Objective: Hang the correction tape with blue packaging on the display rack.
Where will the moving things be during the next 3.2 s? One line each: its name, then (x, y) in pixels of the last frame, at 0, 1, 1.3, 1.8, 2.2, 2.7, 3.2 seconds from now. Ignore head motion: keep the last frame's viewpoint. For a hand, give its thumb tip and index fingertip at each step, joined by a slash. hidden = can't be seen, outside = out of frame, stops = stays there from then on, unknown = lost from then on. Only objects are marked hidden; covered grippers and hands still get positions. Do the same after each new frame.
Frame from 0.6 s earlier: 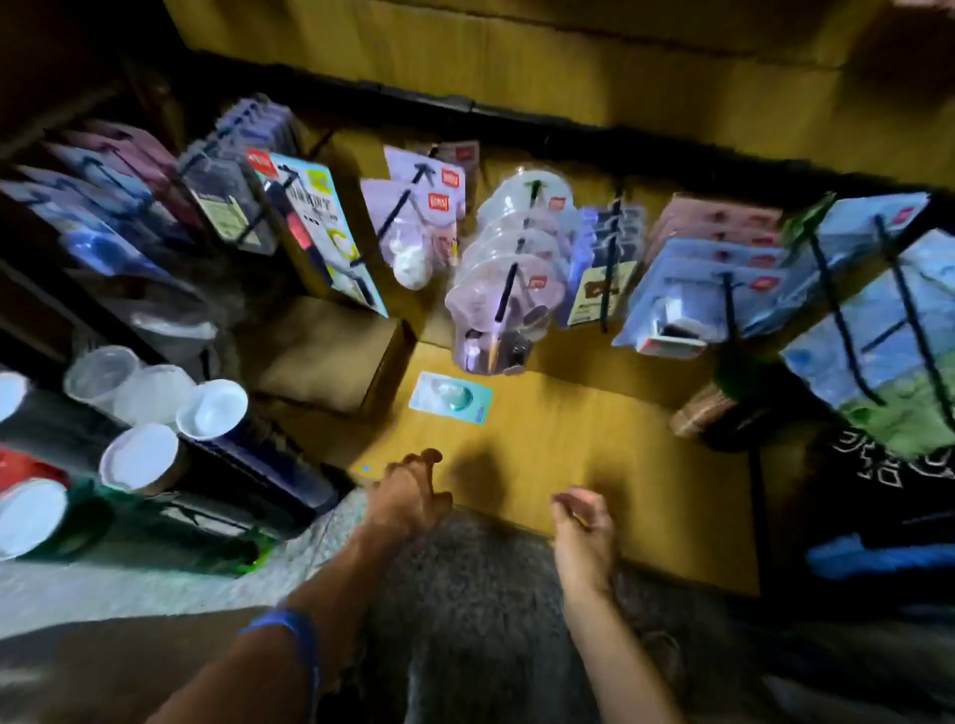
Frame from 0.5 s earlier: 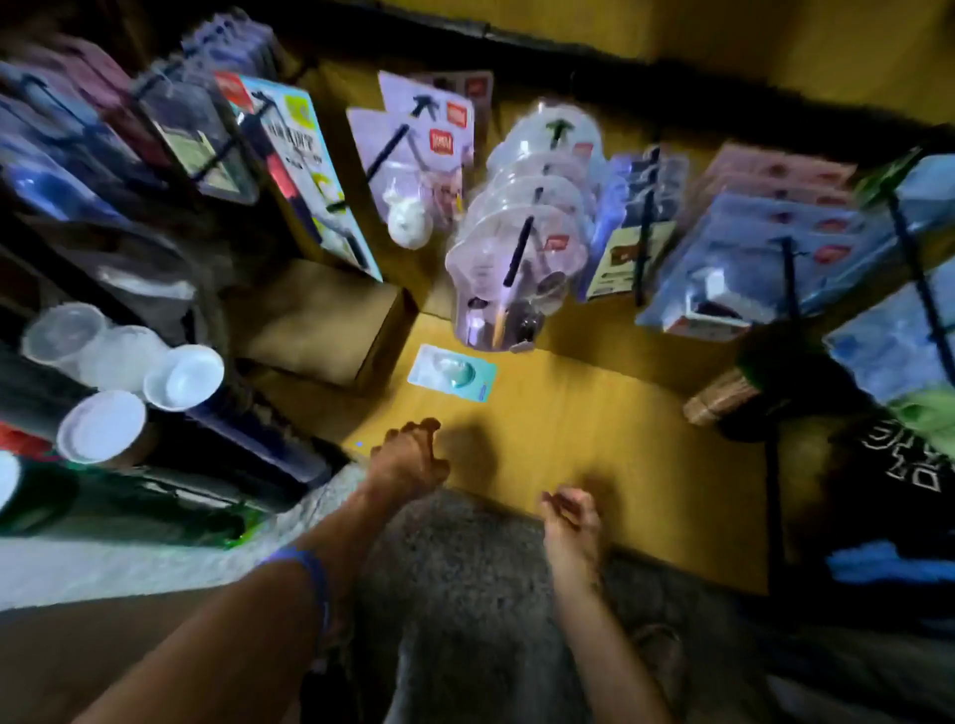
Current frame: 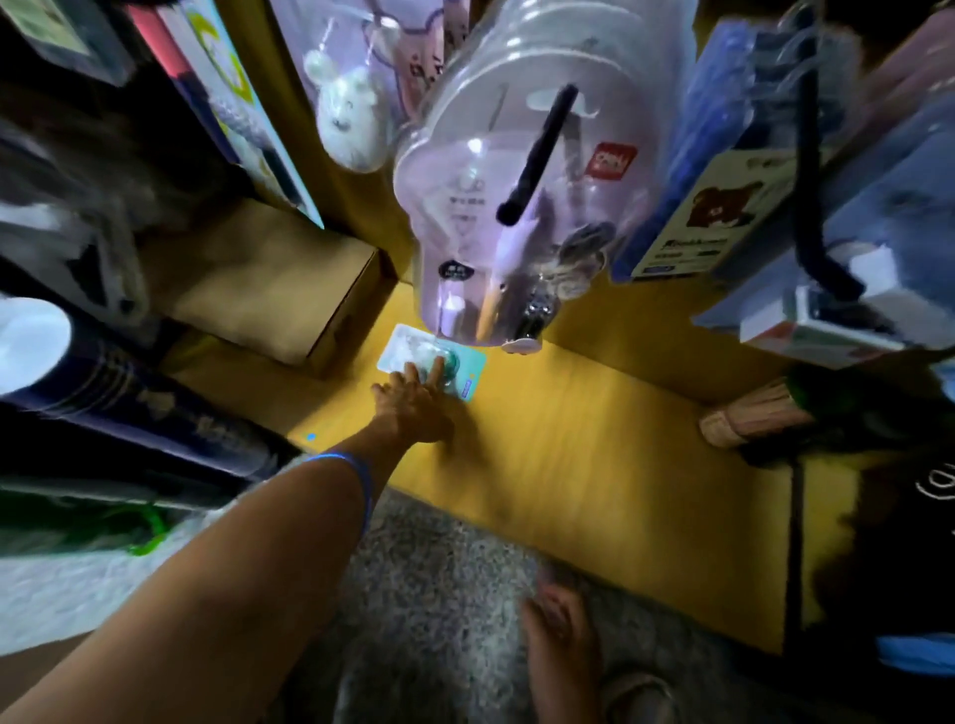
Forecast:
correction tape in turquoise-blue packaging: (431, 361) (441, 484) (477, 491) hidden hidden hidden hidden
left hand: (451, 428)/(436, 358) (469, 523)/(412, 437) (516, 557)/(454, 420) unknown
right hand: (520, 607)/(532, 592) (516, 572)/(532, 549) (468, 498)/(482, 469) unknown

